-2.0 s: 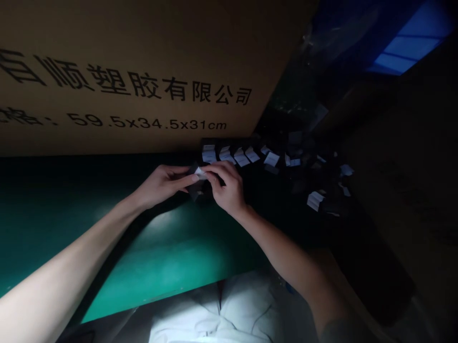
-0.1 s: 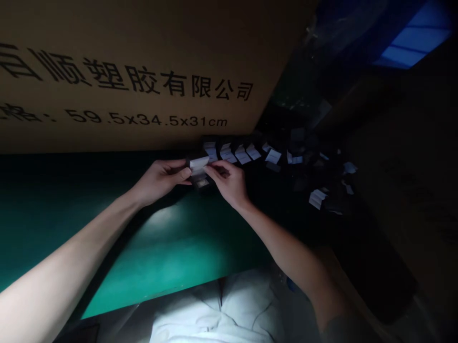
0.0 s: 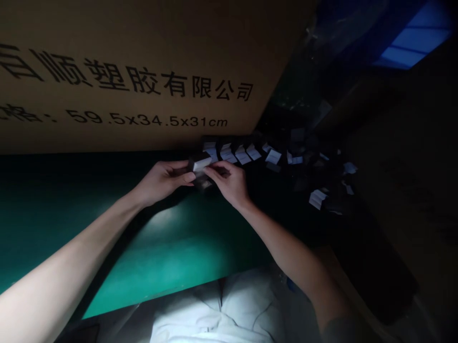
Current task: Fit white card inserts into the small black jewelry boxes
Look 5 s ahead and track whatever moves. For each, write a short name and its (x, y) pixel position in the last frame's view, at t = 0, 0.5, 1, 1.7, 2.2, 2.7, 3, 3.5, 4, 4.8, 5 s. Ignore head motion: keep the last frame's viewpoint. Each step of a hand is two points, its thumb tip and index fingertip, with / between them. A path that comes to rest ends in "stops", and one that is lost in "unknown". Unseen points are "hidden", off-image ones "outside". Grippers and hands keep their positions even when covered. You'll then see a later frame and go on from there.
white folded box insert: (202, 166) (201, 167) (204, 166) (205, 168) (206, 169) (202, 170) (205, 170) (204, 171) (201, 171) (197, 176) (198, 176)
left hand: (199, 176)/(202, 169) (201, 184)/(198, 164) stops
right hand: (202, 169)/(208, 170) (196, 176)/(204, 161) (197, 176)/(206, 161) (200, 178)/(206, 162) (202, 178)/(207, 162) (201, 176)/(204, 166) (204, 176)/(205, 169) (203, 175)/(205, 170) (199, 176)/(199, 172) (206, 173)/(194, 176) (209, 173)/(194, 176)

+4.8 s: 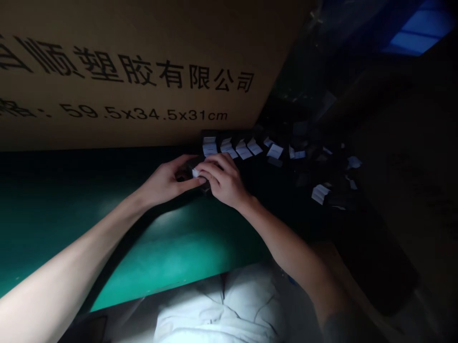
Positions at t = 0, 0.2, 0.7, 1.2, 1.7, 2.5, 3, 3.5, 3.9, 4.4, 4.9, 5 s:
left hand: (205, 181)/(203, 161) (205, 180)/(205, 160) (205, 176)/(205, 161) (204, 175)/(203, 161) (203, 175)/(201, 158) (204, 173)/(202, 161) (198, 167)/(203, 161) (199, 165)/(203, 159) (198, 162)/(202, 154) (198, 166)/(197, 148) (198, 166)/(197, 150) (199, 165)/(197, 152)
right hand: (205, 169)/(193, 172) (209, 169)/(194, 171) (204, 166)/(202, 166) (206, 165)/(201, 167) (208, 166)/(203, 168) (205, 164)/(206, 159) (202, 164)/(201, 159) (202, 164)/(201, 160) (203, 163)/(200, 158) (204, 162)/(201, 156) (197, 173)/(195, 154) (198, 173)/(195, 155)

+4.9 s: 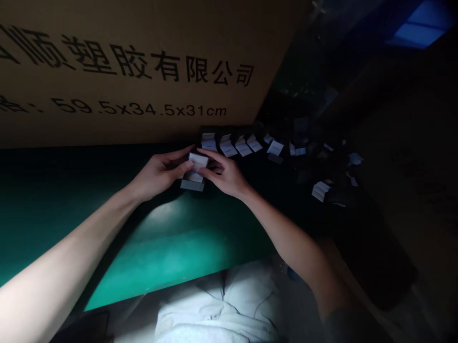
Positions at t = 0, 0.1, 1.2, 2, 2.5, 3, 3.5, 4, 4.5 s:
small black hinged jewelry box: (195, 174) (195, 174) (199, 172) (191, 161) (197, 162) (198, 178) (191, 168) stops
white folded box insert: (198, 162) (198, 162) (198, 162) (188, 151) (196, 161) (197, 183) (188, 174) stops
left hand: (197, 162)/(195, 147) (197, 162)/(196, 149) (199, 169)/(198, 148) (193, 156)/(176, 143) (181, 144)/(183, 156) (198, 163)/(190, 170) (189, 152)/(194, 153) (186, 150)/(196, 153) (187, 152)/(198, 154)
right hand: (196, 170)/(194, 151) (196, 171)/(194, 151) (198, 166)/(196, 152) (197, 161)/(201, 154) (210, 151)/(212, 146) (207, 158)/(206, 154) (232, 153)/(228, 150) (317, 139)/(313, 133) (322, 156)/(316, 155)

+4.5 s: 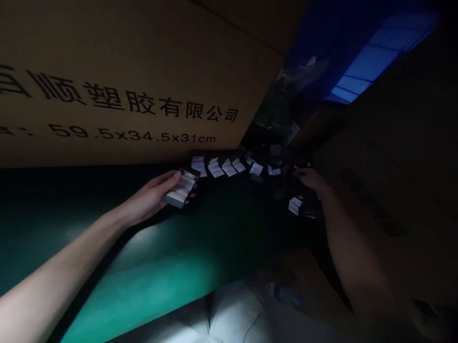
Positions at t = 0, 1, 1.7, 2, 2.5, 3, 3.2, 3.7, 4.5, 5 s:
small black jewelry box with white lining: (275, 171) (275, 171) (275, 171) (275, 171) (275, 169) (273, 169) (272, 165) (272, 156) hidden hidden
right hand: (295, 177)/(291, 176) (307, 164)/(311, 161) (310, 164)/(311, 162) (300, 161)/(296, 158) (273, 170)/(270, 166) (268, 175)/(264, 164) (268, 173)/(266, 160) (278, 159)/(279, 143) (262, 169)/(262, 169) (263, 170)/(261, 171)

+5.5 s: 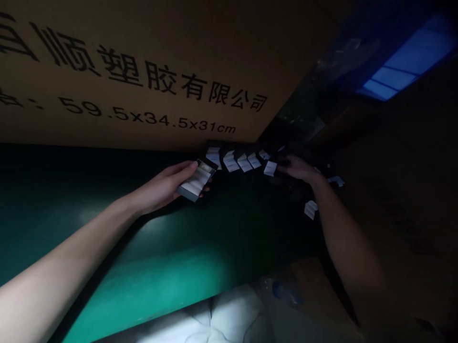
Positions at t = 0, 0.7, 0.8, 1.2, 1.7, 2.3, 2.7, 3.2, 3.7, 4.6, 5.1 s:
small black hinged jewelry box: (198, 180) (197, 179) (198, 180) (197, 180) (199, 179) (193, 173) (193, 171) (193, 171) (200, 174) (202, 176) (202, 178)
white folded box insert: (193, 186) (193, 186) (193, 185) (194, 186) (195, 184) (191, 178) (190, 177) (191, 177) (198, 178) (200, 181) (202, 183)
flat white card insert: hidden hidden hidden hidden (299, 152) (219, 167) (218, 168) (218, 165) (210, 167) stops
left hand: (198, 164)/(208, 169) (197, 164)/(206, 168) (198, 164)/(206, 169) (199, 165)/(207, 169) (197, 164)/(205, 167) (193, 158)/(199, 162) (192, 158)/(199, 162) (190, 158)/(199, 162) (192, 167)/(199, 158) (195, 167)/(200, 158) (199, 168)/(202, 158)
right hand: (275, 167)/(274, 163) (318, 144)/(310, 146) (331, 144)/(318, 144) unknown

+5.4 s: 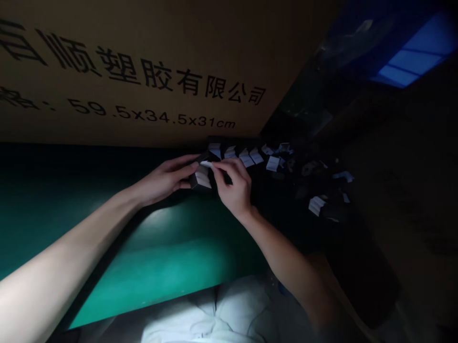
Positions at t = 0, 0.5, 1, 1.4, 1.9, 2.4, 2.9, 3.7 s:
left hand: (199, 165)/(204, 155) (201, 167)/(204, 157) (201, 166)/(203, 156) (200, 163)/(203, 155) (201, 165)/(207, 158) (200, 165)/(208, 163) (203, 172)/(208, 172) (204, 168)/(209, 167)
right hand: (217, 168)/(211, 167) (220, 167)/(215, 168) (220, 166)/(213, 166) (221, 169)/(207, 162) (217, 169)/(207, 162) (208, 174)/(201, 173) (208, 176)/(202, 177) (208, 180)/(206, 182)

